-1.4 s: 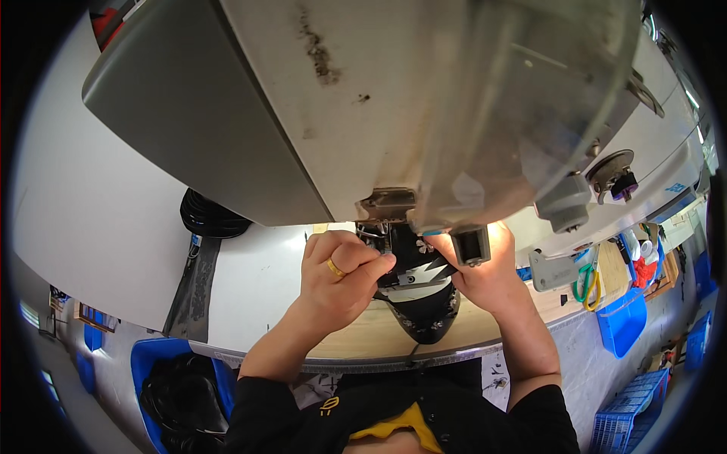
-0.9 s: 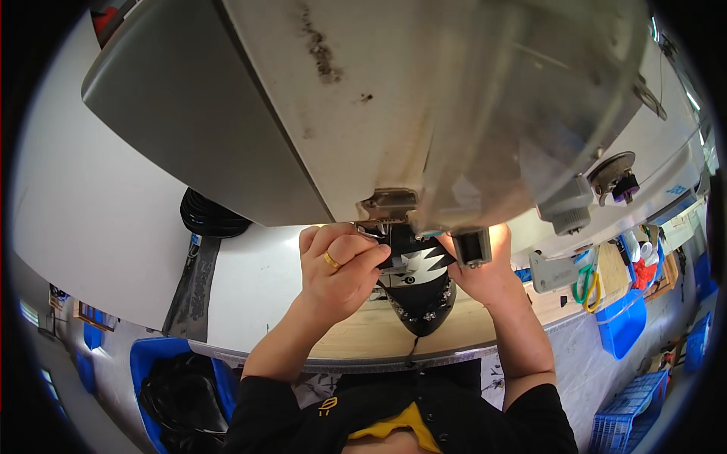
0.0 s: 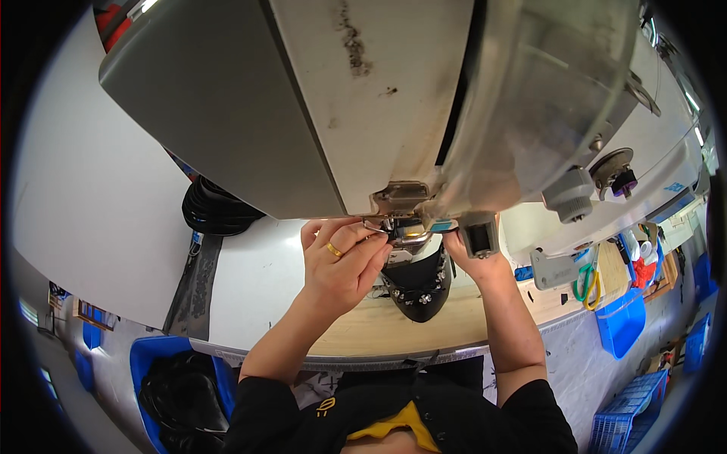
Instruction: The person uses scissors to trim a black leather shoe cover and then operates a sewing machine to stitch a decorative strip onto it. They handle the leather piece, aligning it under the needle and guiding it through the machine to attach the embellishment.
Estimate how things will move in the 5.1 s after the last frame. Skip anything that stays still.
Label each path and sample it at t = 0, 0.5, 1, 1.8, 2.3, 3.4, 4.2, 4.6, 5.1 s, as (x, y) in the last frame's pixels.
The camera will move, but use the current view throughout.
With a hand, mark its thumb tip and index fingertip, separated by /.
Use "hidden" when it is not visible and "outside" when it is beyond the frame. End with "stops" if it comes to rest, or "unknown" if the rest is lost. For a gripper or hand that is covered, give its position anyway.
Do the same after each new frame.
black leather shoe upper with decorations: (415, 276) (407, 271) (391, 267) (380, 256) (401, 266) (404, 252) (398, 246) (397, 238) (354, 185)
small black scissors: hidden hidden (438, 265) (427, 264) (455, 284) hidden (427, 279) (431, 271) (457, 251)
left hand: (383, 246)/(383, 239) (350, 197)/(352, 190) (355, 216)/(355, 199) (315, 220)/(304, 214) (357, 255)/(366, 252) (387, 273)/(394, 276) (379, 267)/(395, 257) (378, 251)/(390, 243) (365, 227)/(362, 229)
right hand: (450, 226)/(438, 211) (447, 219)/(436, 207) (434, 259)/(425, 236) (421, 263)/(415, 242) (435, 258)/(440, 242) unknown

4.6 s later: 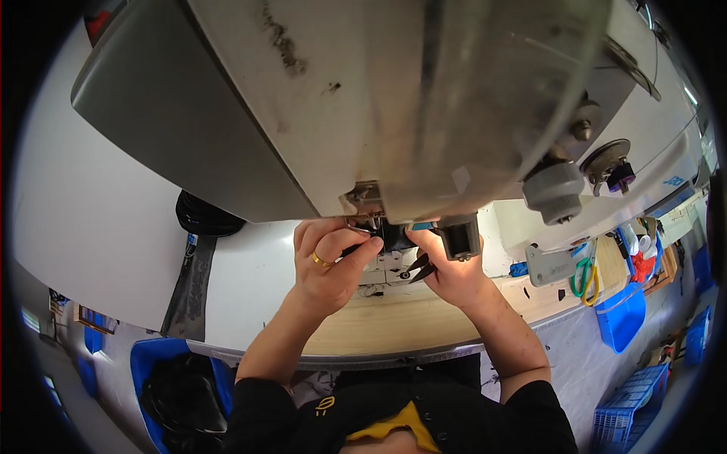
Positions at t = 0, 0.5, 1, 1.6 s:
black leather shoe upper with decorations: (386, 236) (343, 183) (319, 153) (259, 163)
small black scissors: (421, 269) (448, 248) (454, 273) (460, 274)
left hand: (367, 250)/(378, 241) (354, 226)/(351, 228) (258, 124)/(257, 123) (217, 195)/(180, 192)
right hand: (428, 246)/(411, 229) (441, 236)/(437, 223) (449, 265)/(441, 259) (453, 264)/(445, 260)

